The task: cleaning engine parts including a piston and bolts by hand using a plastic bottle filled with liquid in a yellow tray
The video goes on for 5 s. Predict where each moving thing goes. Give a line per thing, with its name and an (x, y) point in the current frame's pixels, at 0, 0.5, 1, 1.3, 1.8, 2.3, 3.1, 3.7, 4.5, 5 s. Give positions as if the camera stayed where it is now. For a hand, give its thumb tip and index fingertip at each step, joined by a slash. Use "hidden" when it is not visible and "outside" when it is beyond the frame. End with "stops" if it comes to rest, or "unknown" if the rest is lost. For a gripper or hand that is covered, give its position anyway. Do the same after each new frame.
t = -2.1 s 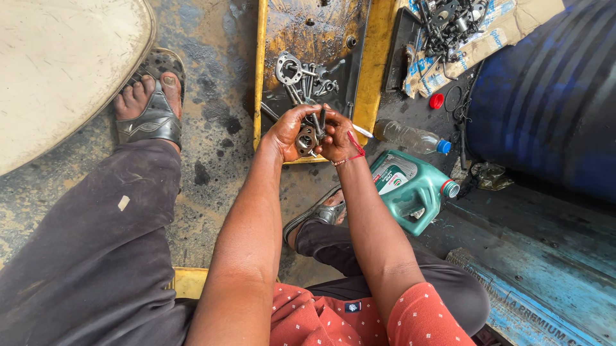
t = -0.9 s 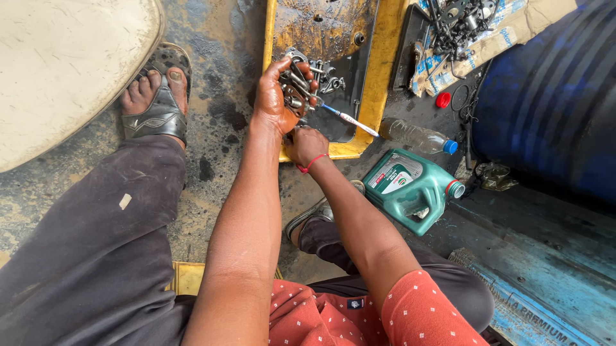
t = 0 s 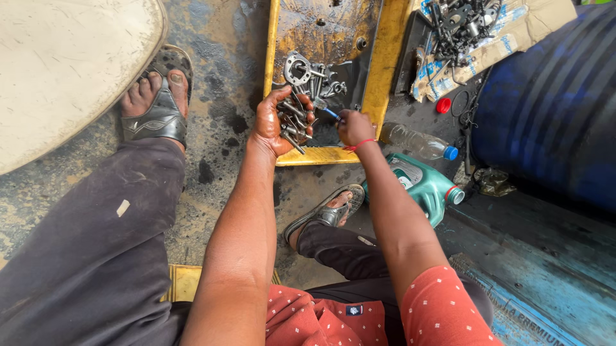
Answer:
blue and white toothbrush: (337, 117) (339, 38) stops
handful of steel bolts: (294, 120) (292, 126) (291, 124) (290, 123) (295, 124) (303, 126) (309, 125) (304, 118) stops
ring-shaped metal plate: (297, 69) (297, 69) (286, 87) (284, 89) (315, 94) (342, 97) (281, 78) stops
left hand: (286, 86)/(304, 98) (281, 94)/(300, 105) (279, 96)/(296, 105) (279, 94)/(298, 104) (284, 96)/(302, 105) (293, 101)/(307, 103) (299, 96)/(316, 97) (293, 92)/(309, 91) stops
right hand: (338, 125)/(340, 116) (310, 95)/(321, 59) (298, 142)/(299, 101) (296, 146)/(299, 101) (313, 134)/(311, 119) (337, 116)/(343, 108) (347, 94)/(338, 76) (314, 150)/(321, 113) (319, 140)/(327, 127) (438, 118)/(447, 116)

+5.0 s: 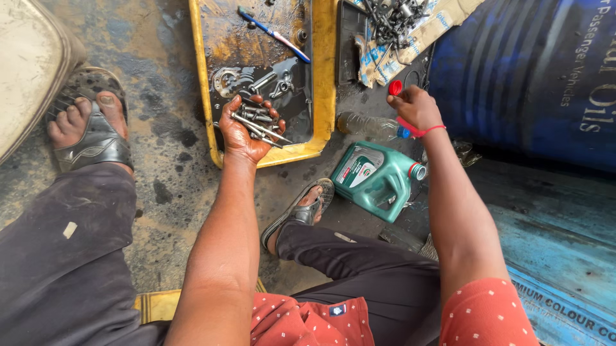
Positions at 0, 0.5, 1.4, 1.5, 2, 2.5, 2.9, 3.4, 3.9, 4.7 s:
clear plastic bottle with blue cap: (373, 127) (368, 135) (466, 137) (467, 131) (508, 137) (538, 152) (517, 149) (507, 150) (496, 146) (482, 146)
handful of steel bolts: (258, 122) (278, 128) (329, 117) (332, 117) (332, 129) (330, 130) (322, 122) (319, 116) (327, 121) (304, 106)
left hand: (237, 97)/(256, 101) (263, 102)/(280, 106) (313, 86)/(333, 92) (314, 86)/(334, 92) (325, 96)/(343, 107) (326, 98)/(342, 108) (313, 90)/(331, 100) (304, 86)/(322, 93) (316, 92)/(332, 100) (283, 76)/(301, 79)
right hand: (392, 100)/(400, 97) (383, 124)/(360, 133) (439, 108)/(446, 92) (427, 113)/(455, 93) (414, 104)/(460, 82) (421, 107)/(467, 85) (408, 112)/(457, 86) (399, 112)/(442, 86) (389, 114)/(425, 90) (386, 125)/(424, 92)

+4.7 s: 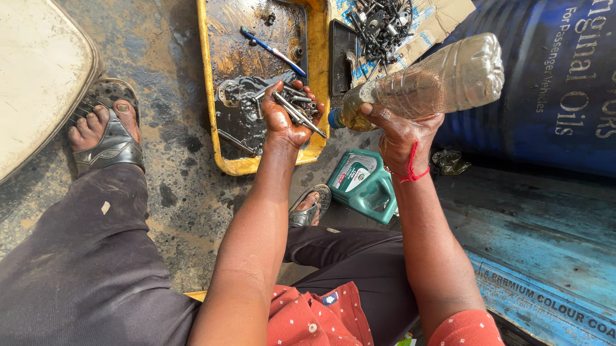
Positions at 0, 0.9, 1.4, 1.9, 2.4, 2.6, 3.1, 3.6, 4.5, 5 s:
clear plastic bottle with blue cap: (424, 86) (428, 84) (439, 80) (447, 82) (453, 88) (443, 88) (446, 87) (474, 99) (486, 131) (477, 143)
handful of steel bolts: (298, 109) (305, 115) (322, 126) (308, 115) (311, 115) (313, 119) (311, 119) (303, 114) (340, 72) (358, 8)
left hand: (279, 82)/(295, 84) (295, 86)/(311, 93) (319, 98)/(335, 109) (299, 86)/(315, 94) (302, 86)/(318, 95) (305, 90)/(322, 99) (302, 89)/(318, 99) (300, 80)/(314, 90) (342, 46)/(356, 52) outside/(366, 0)
right hand: (369, 112)/(400, 81) (370, 99)/(400, 77) (379, 93)/(416, 69) (390, 96)/(430, 73) (397, 102)/(436, 78) (386, 106)/(424, 80) (400, 96)/(443, 74) (490, 90)/(480, 86) (508, 124)/(483, 121) (494, 139)/(477, 135)

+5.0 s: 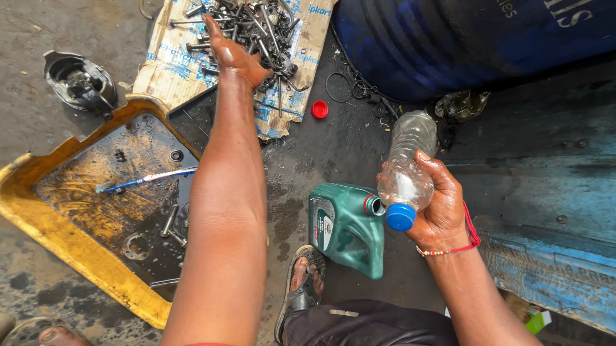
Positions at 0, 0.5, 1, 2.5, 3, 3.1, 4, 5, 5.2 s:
clear plastic bottle with blue cap: (408, 166) (371, 183) (299, 171) (309, 190) stops
handful of steel bolts: (223, 43) (235, 31) stops
handful of small metal engine parts: hidden hidden hidden (194, 244) (178, 256) (179, 251) (182, 257) stops
left hand: (206, 26)/(221, 35) (157, 77)/(163, 70) (169, 235)/(165, 230) (193, 236)/(197, 235) (182, 243)/(177, 241) (184, 243)/(178, 235) (170, 243)/(183, 247) (152, 257)/(177, 255) (152, 259)/(176, 251)
right hand: (424, 155)/(403, 155) (381, 168)/(368, 164) (301, 155)/(288, 156) (229, 228)/(233, 208) (232, 200)/(233, 178) (230, 200)/(232, 182) (163, 204)/(192, 176) (171, 233)/(173, 212) (191, 231)/(187, 222)

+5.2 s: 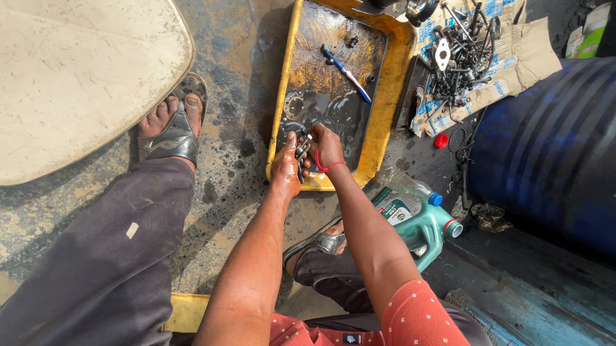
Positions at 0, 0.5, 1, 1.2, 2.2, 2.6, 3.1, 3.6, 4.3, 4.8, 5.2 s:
ring-shaped metal plate: (295, 106) (295, 106) (294, 108) (304, 113) (328, 131) (341, 153) (317, 146) (313, 150) (307, 152) (311, 155) (311, 157)
left hand: (291, 134)/(302, 145) (297, 137)/(304, 141) (300, 145)/(306, 147) (303, 140)/(304, 145) (318, 138)/(313, 135) (330, 154)/(325, 150) (314, 147)/(310, 141) (303, 143)/(306, 142) (302, 131)/(318, 145) (309, 140)/(317, 142) (311, 142)/(317, 143)
right hand: (309, 140)/(312, 131) (312, 151)/(316, 146) (287, 119)/(306, 97) (301, 120)/(305, 120) (331, 143)/(330, 143) (334, 146)/(334, 143) (349, 136)/(347, 140) (320, 144)/(316, 152) (359, 88)/(375, 78) (370, 74)/(374, 67) (326, 76)/(328, 66)

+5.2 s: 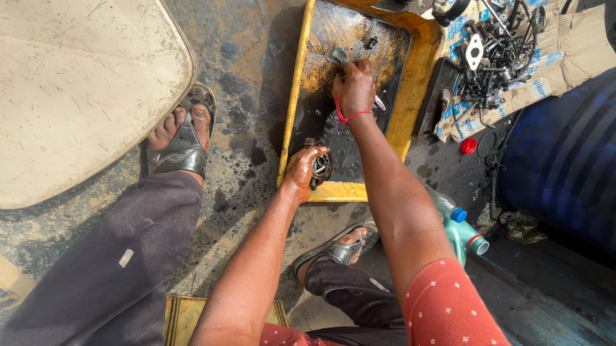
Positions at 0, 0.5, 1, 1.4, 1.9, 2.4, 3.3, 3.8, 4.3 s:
clear plastic bottle with blue cap: (443, 205) (443, 205) (443, 205) (443, 205) (443, 205) (443, 205) (443, 205) (438, 215) outside
ring-shaped metal plate: (321, 165) (321, 164) (326, 156) (326, 154) (333, 140) (328, 144) (331, 159) (349, 162) (416, 182)
handful of small metal engine parts: (320, 169) (319, 168) (325, 160) (325, 157) (331, 144) (327, 148) (329, 162) (348, 166) (412, 186)
left hand: (321, 150)/(327, 151) (320, 147)/(329, 150) (318, 129)/(329, 138) (320, 130)/(330, 134) (324, 111)/(337, 119) (321, 119)/(331, 125) (327, 136)/(336, 141) (345, 139)/(356, 143) (410, 152)/(421, 159)
right hand: (340, 78)/(343, 68) (376, 39)/(379, 30) (352, 101)/(353, 90) (373, 126)/(376, 118) (293, 163)/(298, 144) (359, 176)/(359, 165) (414, 154)/(424, 147) (438, 177)/(422, 178) outside/(590, 205)

